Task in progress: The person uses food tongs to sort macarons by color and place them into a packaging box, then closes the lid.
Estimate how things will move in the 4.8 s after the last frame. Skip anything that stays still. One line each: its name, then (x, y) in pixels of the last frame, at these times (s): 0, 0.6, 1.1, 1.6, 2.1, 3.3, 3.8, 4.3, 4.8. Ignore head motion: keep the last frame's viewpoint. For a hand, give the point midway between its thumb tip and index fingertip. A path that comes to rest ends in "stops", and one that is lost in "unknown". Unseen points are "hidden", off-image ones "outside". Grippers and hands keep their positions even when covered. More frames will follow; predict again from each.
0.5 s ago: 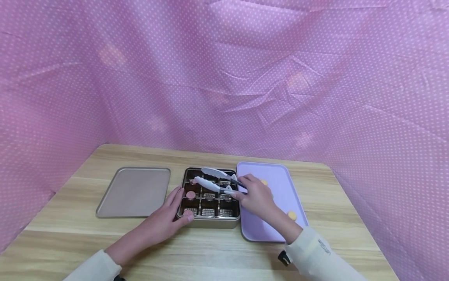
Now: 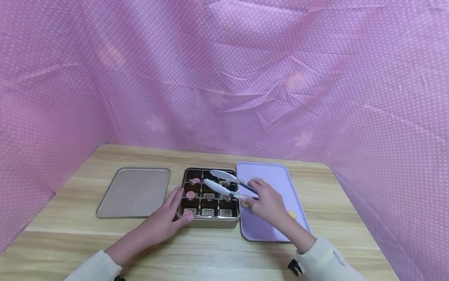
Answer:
white-tipped food tongs: (232, 187) (254, 192) (271, 200) (282, 214) (283, 222) (282, 223) (282, 216) (273, 211) (255, 212)
green macaron: hidden (254, 208) (254, 208) (254, 208) (254, 208) (254, 207) (253, 199) (244, 194) (225, 199)
right hand: (240, 191) (263, 198) (281, 207) (292, 221) (293, 228) (291, 228) (290, 223) (282, 218) (266, 218)

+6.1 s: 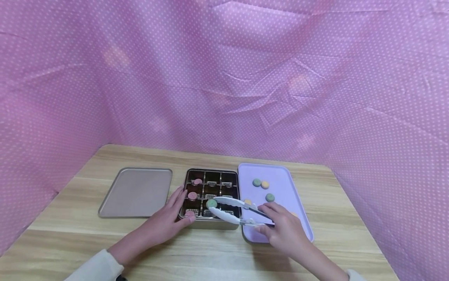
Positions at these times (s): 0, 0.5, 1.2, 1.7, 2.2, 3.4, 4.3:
white-tipped food tongs: (243, 213) (245, 212) (267, 208) (284, 207) (294, 210) stops
green macaron: (211, 204) (211, 213) stops
right hand: (253, 217) (256, 216) (277, 214) (293, 214) (303, 216) stops

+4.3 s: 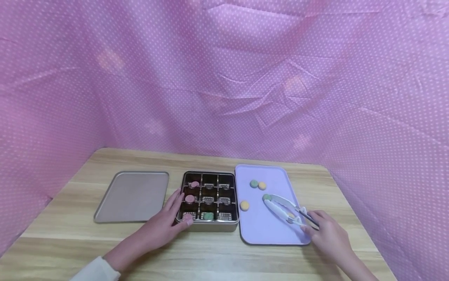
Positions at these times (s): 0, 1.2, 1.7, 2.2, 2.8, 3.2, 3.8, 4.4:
white-tipped food tongs: (293, 213) (282, 208) (268, 207) (258, 205) (244, 202) (240, 201) stops
green macaron: (267, 197) (254, 193) (239, 192) (229, 191) (215, 190) (211, 191) (209, 190) (208, 200)
right hand: (301, 220) (291, 214) (278, 213) (268, 210) (253, 206) (249, 206) stops

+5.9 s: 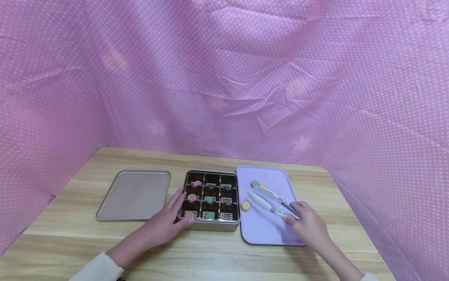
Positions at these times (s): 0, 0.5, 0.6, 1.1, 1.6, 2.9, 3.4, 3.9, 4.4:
white-tipped food tongs: (274, 204) (276, 203) (276, 203) (275, 199) (274, 196) (269, 191) (255, 191) (242, 189) (235, 189)
green macaron: (255, 184) (255, 184) (255, 184) (255, 184) (255, 184) (248, 176) (234, 176) (220, 177) (213, 177)
right hand: (283, 209) (286, 209) (286, 209) (284, 205) (281, 202) (276, 197) (263, 196) (249, 195) (242, 195)

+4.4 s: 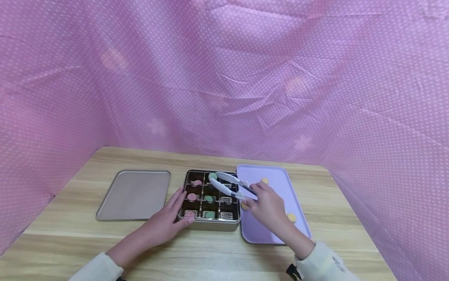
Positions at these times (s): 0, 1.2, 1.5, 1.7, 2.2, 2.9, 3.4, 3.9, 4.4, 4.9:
white-tipped food tongs: (235, 188) (242, 191) (248, 192) (253, 195) (265, 201) (271, 216) (272, 220) (272, 221) (273, 221) (276, 216)
green macaron: (213, 176) (212, 185) stops
right hand: (242, 194) (249, 197) (257, 199) (262, 201) (274, 209) (281, 221) (280, 225) (280, 226) (282, 225) (284, 222)

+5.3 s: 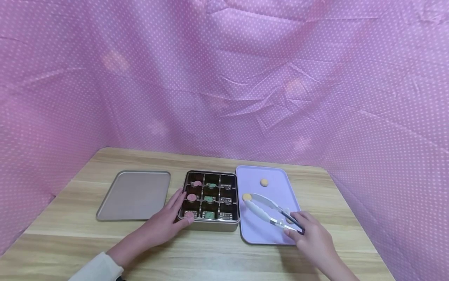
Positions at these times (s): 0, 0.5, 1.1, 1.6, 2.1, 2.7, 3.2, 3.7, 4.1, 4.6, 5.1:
white-tipped food tongs: (274, 214) (271, 218) (263, 222) (262, 223) (263, 222) (277, 224) (300, 229) (318, 235) (319, 237) (317, 237) (315, 236)
yellow macaron: (246, 197) (241, 200) (232, 207) (230, 208) (225, 215) stops
right hand: (284, 221) (280, 222) (274, 228) (271, 228) (273, 227) (286, 229) (310, 237) (327, 242) (328, 244) (326, 243) (324, 242)

